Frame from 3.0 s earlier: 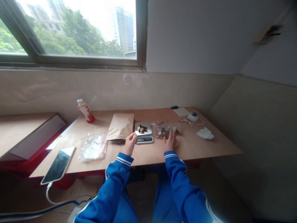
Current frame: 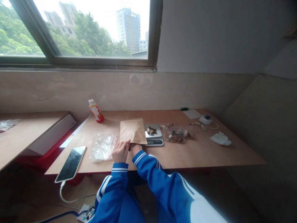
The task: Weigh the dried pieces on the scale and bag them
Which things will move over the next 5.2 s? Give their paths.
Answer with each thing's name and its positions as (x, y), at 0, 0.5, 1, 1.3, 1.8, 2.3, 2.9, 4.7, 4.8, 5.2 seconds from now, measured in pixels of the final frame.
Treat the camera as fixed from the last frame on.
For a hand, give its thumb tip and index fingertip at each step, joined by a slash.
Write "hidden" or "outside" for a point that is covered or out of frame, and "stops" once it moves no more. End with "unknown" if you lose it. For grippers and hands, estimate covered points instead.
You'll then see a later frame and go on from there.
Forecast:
dark dried pieces: hidden hidden (130, 146) (143, 144) (155, 125) (155, 126) (155, 126) hidden hidden hidden
right hand: (128, 146)/(125, 146) (128, 146)/(126, 146) (133, 151)/(128, 147) (146, 152)/(142, 147) (157, 126)/(155, 124) (160, 130)/(158, 126) (158, 141)/(153, 138) unknown

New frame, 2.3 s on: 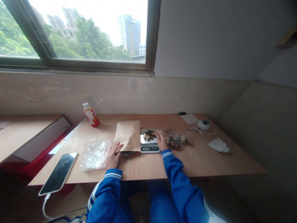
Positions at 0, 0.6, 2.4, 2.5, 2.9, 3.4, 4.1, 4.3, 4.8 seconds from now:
tan dried piece: hidden hidden hidden hidden hidden (136, 149) (154, 134) stops
right hand: (156, 136)/(155, 130) (154, 148)/(149, 145) unknown

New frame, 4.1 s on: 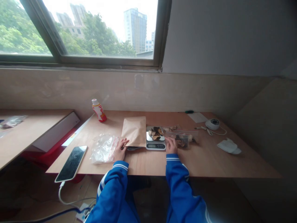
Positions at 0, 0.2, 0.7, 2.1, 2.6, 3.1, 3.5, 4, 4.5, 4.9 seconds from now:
small clear zip bag: hidden hidden hidden hidden hidden (101, 146) (146, 135) (141, 139) (138, 145) (142, 148)
small clear zip bag: hidden hidden hidden hidden hidden (101, 147) (145, 137) (140, 139) (125, 140) (123, 142)
left hand: (126, 146)/(128, 141) (126, 146)/(128, 141) (126, 146)/(128, 141) (121, 147)/(124, 141) (118, 148)/(121, 140) (104, 150)/(104, 148) (137, 150)/(139, 143) (137, 153)/(136, 145) (124, 148)/(125, 141) (140, 158)/(139, 150)
right hand: (169, 142)/(164, 138) (172, 145)/(167, 144) (171, 146)/(166, 146) (170, 146)/(165, 146) (170, 145)/(166, 146) (171, 146)/(166, 146) (142, 147)/(140, 145) (140, 149)/(141, 151) (136, 156)/(140, 160) (144, 152)/(139, 157)

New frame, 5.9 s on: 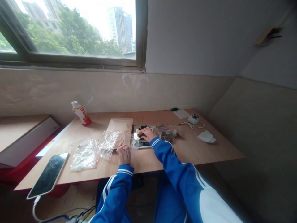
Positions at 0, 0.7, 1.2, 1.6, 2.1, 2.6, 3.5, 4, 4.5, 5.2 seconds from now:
bunch of dried brown pieces: (141, 133) (140, 132) (142, 129) (138, 138) (136, 142) (129, 148) (128, 154) (130, 149) stops
small clear zip bag: (129, 144) (130, 143) (131, 146) (132, 140) (134, 143) (132, 147) (128, 152) (131, 149) stops
left hand: (127, 147)/(126, 146) (128, 146)/(127, 145) (130, 145)/(129, 142) (131, 143)/(132, 139) (126, 144)/(127, 139) (130, 150)/(133, 144) (126, 153)/(131, 146) (130, 153)/(132, 145) (134, 154)/(132, 147) (135, 153)/(133, 146)
right hand: (143, 137)/(139, 133) (143, 137)/(140, 134) (142, 134)/(142, 131) (138, 145)/(138, 140) (132, 146)/(132, 142) (142, 136)/(136, 135) (146, 129)/(144, 127) (137, 142)/(136, 142) (131, 147)/(129, 143) (140, 133)/(138, 129)

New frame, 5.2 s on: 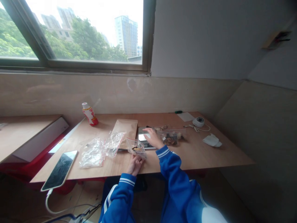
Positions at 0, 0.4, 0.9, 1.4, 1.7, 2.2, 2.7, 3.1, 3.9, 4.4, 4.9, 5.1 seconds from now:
bunch of dried brown pieces: (136, 149) (136, 150) (137, 148) (137, 149) (145, 150) (147, 153) (148, 154) stops
small clear zip bag: (136, 148) (137, 149) (137, 149) (137, 149) (144, 149) (147, 152) (148, 153) stops
left hand: (140, 153)/(137, 146) (140, 154)/(136, 146) (140, 154)/(137, 146) (141, 154)/(138, 147) (138, 156)/(136, 147) (137, 146)/(138, 145) (138, 147)/(139, 145) (138, 147)/(138, 146) (138, 148)/(138, 147) (137, 148)/(138, 147) (140, 148)/(139, 147) (140, 148)/(139, 147)
right hand: (145, 134)/(143, 129) (148, 131)/(148, 128) (137, 139)/(136, 136) (141, 156)/(143, 146) (154, 143)/(153, 143) (157, 142)/(154, 142) (160, 145)/(157, 145) (161, 144)/(159, 145) (161, 145)/(161, 147) (160, 145)/(158, 145) stops

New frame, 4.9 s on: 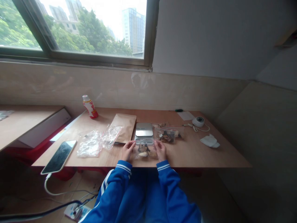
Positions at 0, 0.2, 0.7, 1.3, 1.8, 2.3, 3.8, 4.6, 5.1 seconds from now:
right hand: (155, 142)/(154, 142) (155, 142)/(154, 142) (155, 141)/(154, 142) (153, 142)/(152, 143) (153, 142)/(152, 142) (151, 143)/(150, 143) (147, 144)/(147, 144) stops

